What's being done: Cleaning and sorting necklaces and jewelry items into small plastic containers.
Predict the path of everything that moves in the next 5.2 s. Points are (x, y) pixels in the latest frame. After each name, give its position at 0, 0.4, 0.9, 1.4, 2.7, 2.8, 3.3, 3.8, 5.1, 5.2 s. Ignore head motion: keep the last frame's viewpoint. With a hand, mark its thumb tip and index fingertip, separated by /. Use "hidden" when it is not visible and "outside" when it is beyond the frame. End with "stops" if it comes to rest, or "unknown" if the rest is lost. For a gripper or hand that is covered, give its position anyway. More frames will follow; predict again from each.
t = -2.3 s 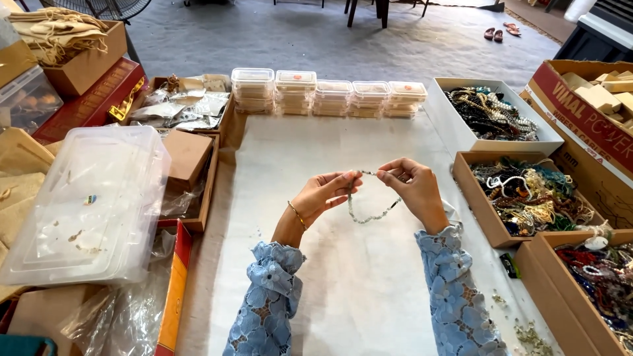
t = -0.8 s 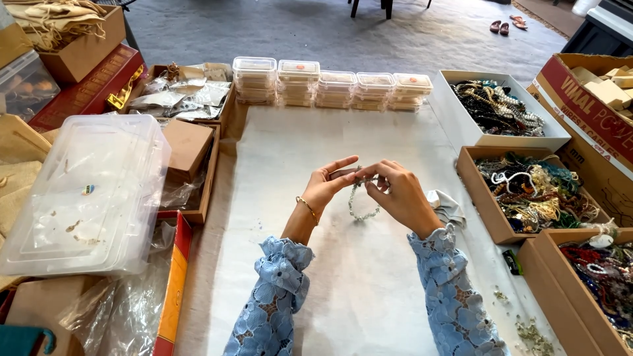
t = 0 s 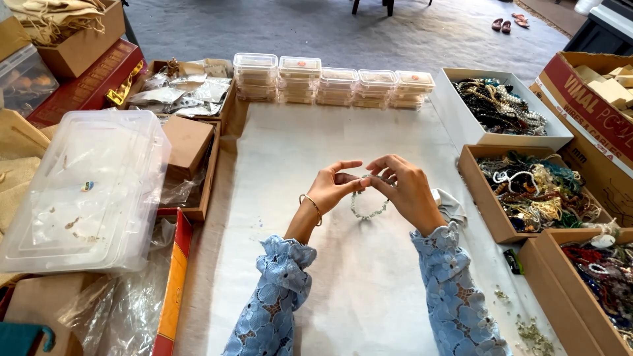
green beaded necklace: (368, 201) (365, 201) (357, 196) (357, 195) (355, 185) (357, 186) (365, 188) (364, 191) (350, 167) (350, 170)
left hand: (365, 182)/(360, 164) (366, 180)/(357, 161) (353, 159)/(357, 153) (345, 157)/(345, 148) (343, 170)/(335, 149) (347, 173)/(338, 152) (364, 184)/(355, 160) (368, 185)/(353, 161) (342, 163)/(333, 143) (343, 166)/(337, 144)
right hand: (368, 178)/(371, 168) (370, 176)/(369, 170) (370, 168)/(368, 164) (361, 177)/(366, 172) (360, 182)/(350, 168) (363, 180)/(354, 167) (372, 174)/(364, 158) (369, 176)/(365, 162) (359, 182)/(350, 174) (359, 182)/(351, 172)

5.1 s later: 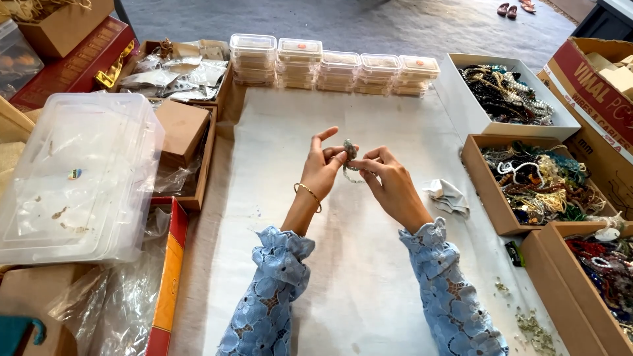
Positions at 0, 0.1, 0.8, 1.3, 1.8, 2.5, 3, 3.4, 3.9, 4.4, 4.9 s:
green beaded necklace: (351, 156) (351, 159) (361, 161) (358, 158) (359, 160) (362, 164) (361, 161) (362, 163) (361, 172) (359, 189) (359, 199)
left hand: (343, 152)/(334, 131) (344, 155)/(338, 132) (365, 162)/(356, 142) (364, 155)/(352, 137) (369, 162)/(361, 150) (361, 161)/(360, 153) (357, 158)/(359, 147) (359, 160)/(362, 149) (362, 169)/(361, 159) (357, 188)/(355, 180) (350, 194)/(351, 189)
right hand: (361, 172)/(351, 163) (361, 171)/(353, 161) (371, 157)/(367, 151) (370, 157)/(363, 147) (373, 157)/(378, 151) (373, 156)/(380, 154) (371, 160)/(372, 149) (376, 160)/(372, 152) (372, 168)/(371, 161) (367, 182)/(366, 178) (364, 193)/(361, 187)

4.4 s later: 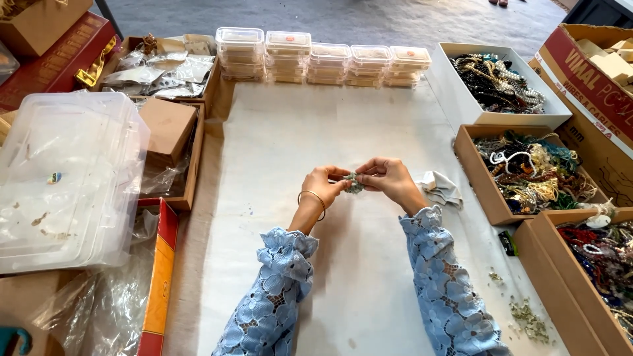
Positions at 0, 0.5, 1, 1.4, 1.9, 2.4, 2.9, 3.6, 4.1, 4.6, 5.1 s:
green beaded necklace: (352, 183) (353, 193) (355, 192) (353, 192) (354, 193) (352, 193) (351, 192) (352, 192) (346, 194) (339, 197) (339, 197)
left hand: (350, 182)/(348, 174) (343, 188)/(344, 183) (340, 187)/(340, 177) (342, 200)/(345, 184) (341, 201)/(346, 181) (343, 200)/(346, 181) (345, 201)/(347, 184) (346, 202)/(346, 184) (387, 207)/(375, 176) (370, 305)/(372, 278) (109, 257)/(100, 254)
right hand: (360, 176)/(358, 171) (357, 186)/(354, 181) (367, 190)/(362, 178) (366, 196)/(359, 183) (366, 202)/(358, 182) (365, 204)/(355, 184) (361, 204)/(352, 183) (362, 204)/(350, 182) (356, 196)/(352, 177) (334, 195)/(327, 171) (354, 203)/(344, 173)

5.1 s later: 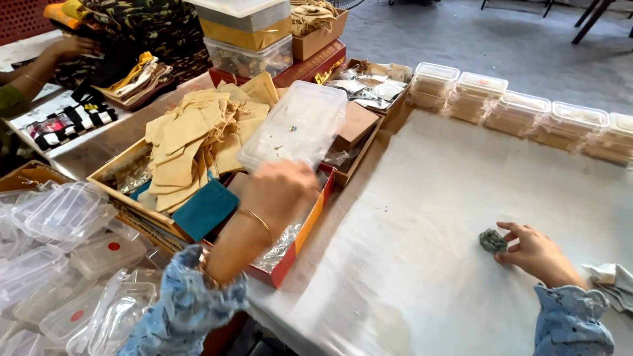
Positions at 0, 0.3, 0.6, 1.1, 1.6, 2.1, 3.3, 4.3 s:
small clear plastic bag: hidden hidden hidden hidden hidden (345, 130) (505, 214) (518, 199)
large translucent plastic box lid: (295, 127) (299, 123) (298, 125) (287, 98) (293, 126) stops
left hand: (310, 193)/(306, 189) (297, 160)/(289, 149) (318, 171)/(314, 145) (300, 129)/(303, 121) (327, 137)/(334, 122) (339, 131)/(340, 119) (510, 197)/(503, 185) (524, 223)/(524, 177)
right hand: (497, 258)/(498, 225) (495, 258)/(497, 224) (496, 260)/(496, 226) (495, 260)/(495, 228) (492, 260)/(491, 229) (491, 260)/(490, 229) (528, 204)/(523, 196) (527, 203)/(530, 203)

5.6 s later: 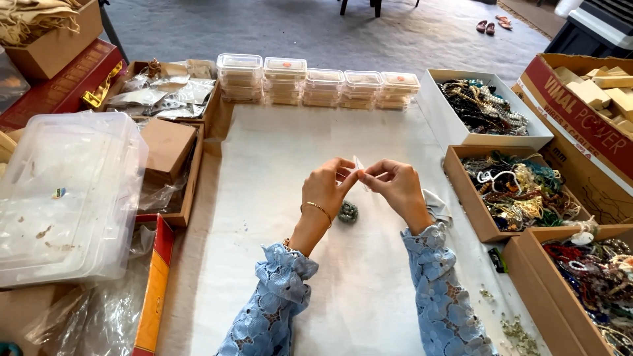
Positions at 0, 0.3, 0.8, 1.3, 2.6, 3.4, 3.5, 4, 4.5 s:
small clear plastic bag: (357, 170) (358, 173) (358, 175) (359, 174) (370, 176) (350, 160) (338, 156) (335, 160) (336, 163)
left hand: (361, 172)/(352, 168) (358, 170)/(352, 169) (353, 167)/(351, 169) (355, 177)/(353, 173) (377, 198)/(370, 148) (359, 178)/(347, 139) (354, 171)/(337, 134) (351, 171)/(332, 141) (352, 175)/(333, 145)
right hand: (361, 175)/(367, 174) (358, 177)/(359, 175) (362, 175)/(361, 173) (356, 180)/(360, 173) (373, 170)/(370, 167) (368, 173)/(363, 169) (355, 197)/(352, 187) (345, 226)/(337, 210) (348, 221)/(339, 210)

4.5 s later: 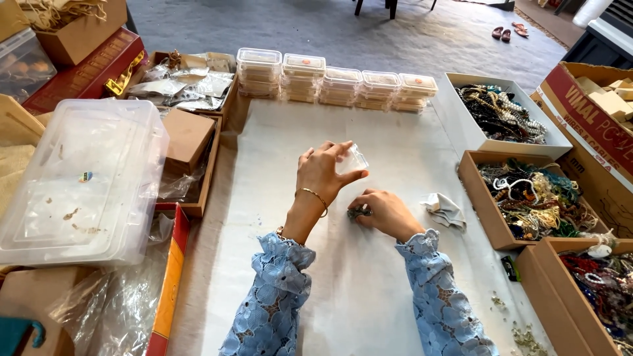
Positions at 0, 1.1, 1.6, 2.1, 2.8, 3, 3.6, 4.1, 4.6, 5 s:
green beaded necklace: (358, 212) (388, 180) (386, 183) (386, 185) (385, 187) (387, 186) (390, 176) (392, 178) (389, 183) (384, 187)
small clear plastic bag: (352, 161) (368, 186) (373, 186) (375, 184) (380, 190) (383, 190) (385, 183) (386, 184) (383, 192) (380, 197)
left hand: (368, 173)/(349, 143) (379, 204)/(368, 172) (386, 204)/(373, 171) (386, 201)/(374, 168) (390, 198)/(382, 174) (390, 197)/(384, 175) (397, 184)/(400, 180) (403, 196)/(402, 187) (398, 197)/(401, 196) (396, 198)/(400, 200)
right hand: (360, 220)/(351, 208) (391, 187)/(386, 175) (388, 190)/(384, 175) (388, 193)/(394, 183) (390, 187)/(394, 174) (390, 176)/(395, 169) (403, 165)/(402, 153) (398, 173)/(395, 161) (396, 177)/(392, 169) (394, 182)/(388, 174)

